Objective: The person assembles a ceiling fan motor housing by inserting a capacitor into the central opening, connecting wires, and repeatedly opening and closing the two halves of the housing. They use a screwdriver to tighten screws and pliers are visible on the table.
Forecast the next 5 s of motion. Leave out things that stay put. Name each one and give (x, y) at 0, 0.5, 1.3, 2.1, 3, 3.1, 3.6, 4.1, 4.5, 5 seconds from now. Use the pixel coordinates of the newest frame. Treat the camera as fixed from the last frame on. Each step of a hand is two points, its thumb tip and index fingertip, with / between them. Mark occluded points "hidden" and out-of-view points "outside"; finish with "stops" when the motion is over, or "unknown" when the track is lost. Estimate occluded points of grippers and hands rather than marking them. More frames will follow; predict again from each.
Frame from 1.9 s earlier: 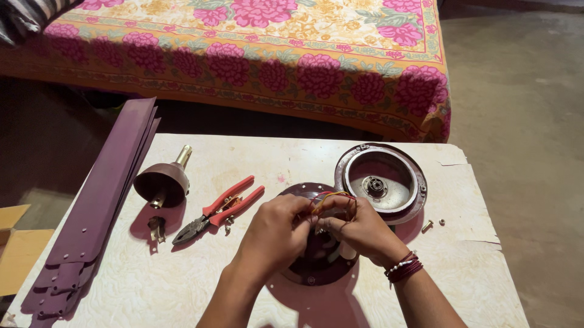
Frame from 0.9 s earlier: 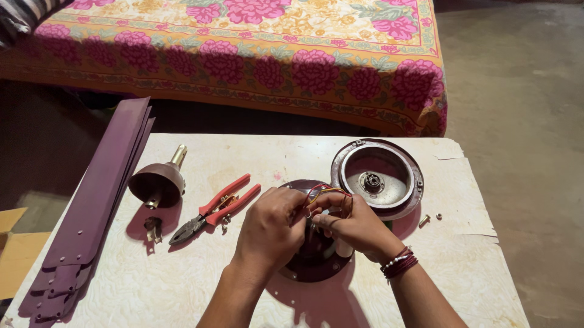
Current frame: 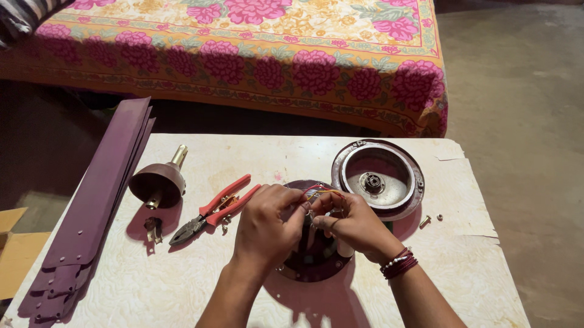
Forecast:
white capacitor with coloured wires: (345, 247) (343, 248) (341, 241) (328, 253) (473, 246) (472, 247) (449, 243) stops
maroon motor housing half with shaft: (309, 232) (309, 232) (309, 232) (309, 232) (309, 232) (309, 232) (309, 232) (309, 232) (280, 241) (276, 246)
left hand: (301, 205)/(300, 195) (307, 206)/(307, 197) (292, 192)/(292, 177) (289, 187)/(290, 179) (295, 182)/(267, 169) (295, 184)/(266, 171) (295, 209)/(252, 188) (306, 210)/(287, 215) (303, 207)/(290, 197) (303, 207)/(290, 199)
right hand: (315, 221)/(312, 215) (313, 217)/(312, 217) (319, 209)/(316, 202) (308, 219)/(304, 222) (470, 202)/(469, 207) (471, 208)/(477, 211) (433, 225)/(458, 205) (416, 193)/(421, 202) (409, 199)/(414, 203) (398, 200)/(397, 201)

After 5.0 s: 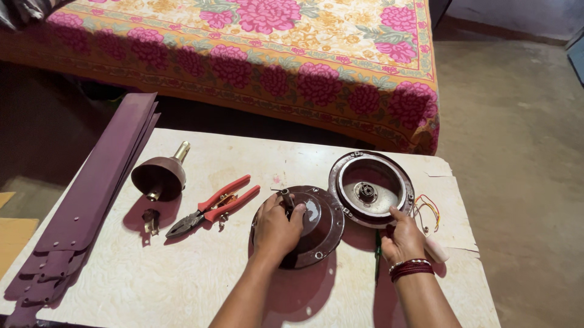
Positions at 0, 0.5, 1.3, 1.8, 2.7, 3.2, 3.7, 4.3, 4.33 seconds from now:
maroon motor housing half with shaft: (298, 227) (299, 226) (299, 226) (300, 227) (268, 194) (264, 191) (264, 188) (242, 217) (239, 221)
motor housing half with silver ring and bearing: (370, 189) (370, 186) (371, 186) (366, 187) (322, 210) (313, 222) stops
left hand: (302, 206)/(289, 197) (301, 206)/(287, 199) (303, 212)/(287, 213) (302, 210)/(284, 211) (261, 173)/(250, 184) (255, 171)/(243, 183) (255, 168)/(243, 180) (237, 194)/(219, 199) (234, 198)/(216, 203)
right hand: (391, 206)/(389, 207) (389, 207)/(388, 205) (392, 205)/(395, 205) (390, 205)/(394, 204) (357, 211)/(358, 209) (350, 223)/(349, 222) (380, 243)/(390, 230) (341, 217)/(342, 205) (340, 218)/(341, 206)

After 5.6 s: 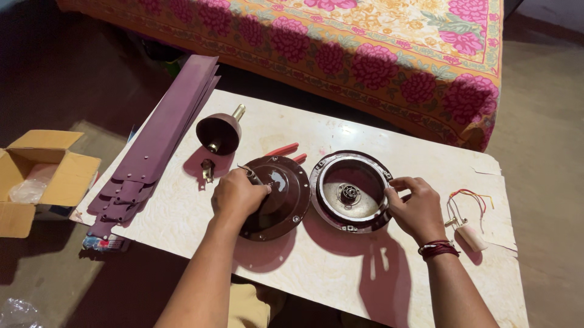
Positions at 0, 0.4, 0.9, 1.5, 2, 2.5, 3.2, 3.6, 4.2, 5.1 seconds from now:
left hand: (270, 190)/(253, 183) (272, 147)/(220, 120) (349, 143)/(315, 144) (354, 146)/(317, 148) (322, 121)/(317, 141) (321, 119)/(321, 140) (324, 118)/(321, 137) (327, 118)/(324, 136) (327, 118)/(324, 132) (243, 86)/(236, 91)
right hand: (388, 191)/(392, 186) (408, 198)/(399, 184) (400, 197)/(395, 182) (398, 197)/(395, 181) (355, 209)/(358, 191) (354, 208)/(355, 194) (354, 205)/(354, 194) (352, 207)/(353, 189) (352, 207)/(353, 191) (255, 206)/(259, 189)

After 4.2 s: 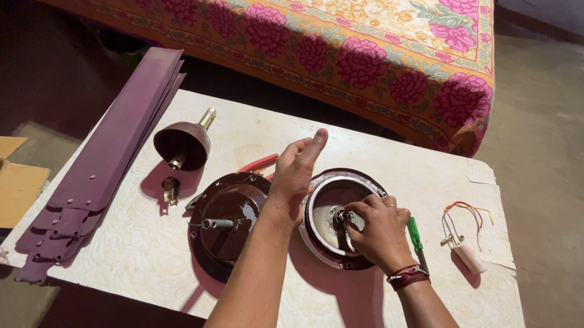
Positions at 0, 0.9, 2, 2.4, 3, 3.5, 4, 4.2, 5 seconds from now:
maroon motor housing half with shaft: (235, 226) (251, 230) (324, 193) (396, 201) (389, 204) (364, 204) (353, 207) stops
left hand: (321, 132)/(315, 143) (213, 99)/(206, 98) (263, 117)/(231, 116) (342, 164)/(317, 161) (351, 151)/(351, 183) (325, 183)/(315, 182) (312, 200)/(304, 191) (311, 203)/(303, 193) (311, 201)/(304, 196)
right hand: (346, 228)/(346, 208) (233, 239)/(238, 216) (347, 172)/(344, 171) (431, 185)/(423, 185) (421, 179)/(413, 185) (383, 181)/(381, 184) (363, 191)/(365, 191) (362, 193)/(365, 192) (362, 196)/(362, 197)

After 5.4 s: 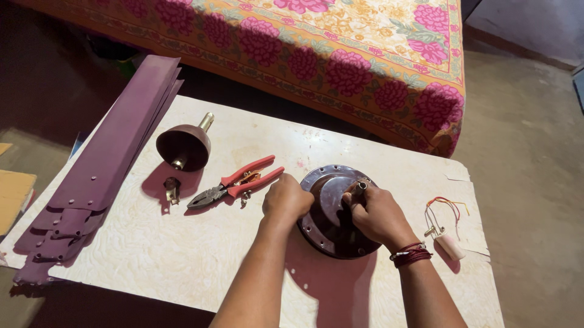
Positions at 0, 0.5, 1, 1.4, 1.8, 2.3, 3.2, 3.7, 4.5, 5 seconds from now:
left hand: (301, 196)/(286, 186) (307, 197)/(298, 189) (308, 198)/(298, 203) (307, 198)/(297, 201) (300, 203)/(293, 200) (318, 205)/(305, 198) (322, 206)/(296, 196) (322, 207)/(300, 175) (321, 205)/(306, 178) (321, 206)/(299, 174)
right hand: (348, 196)/(350, 198) (348, 198)/(351, 196) (346, 198)/(353, 196) (345, 202)/(353, 194) (363, 203)/(368, 189) (377, 220)/(379, 196) (376, 211)/(375, 192) (374, 222)/(371, 189) stops

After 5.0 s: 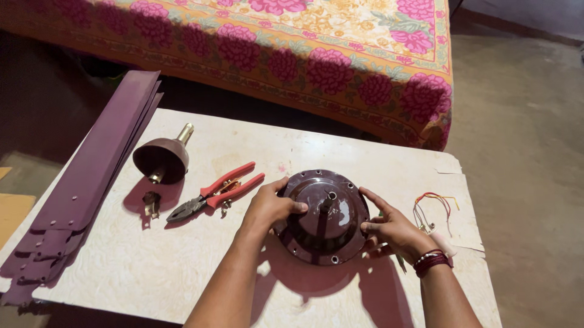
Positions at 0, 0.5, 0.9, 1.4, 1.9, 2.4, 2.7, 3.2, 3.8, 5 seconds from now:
left hand: (306, 210)/(285, 179) (304, 209)/(285, 179) (302, 209)/(284, 179) (302, 208)/(284, 174) (301, 210)/(285, 177) (304, 208)/(288, 174) (305, 210)/(286, 177) (305, 209)/(286, 177) (305, 207)/(285, 172) (335, 246)/(306, 182)
right hand: (360, 224)/(362, 191) (361, 225)/(360, 193) (360, 227)/(359, 194) (358, 226)/(359, 195) (358, 229)/(359, 196) (357, 233)/(361, 197) (359, 232)/(358, 196) (357, 230)/(360, 194) (352, 235)/(359, 195) (355, 240)/(375, 203)

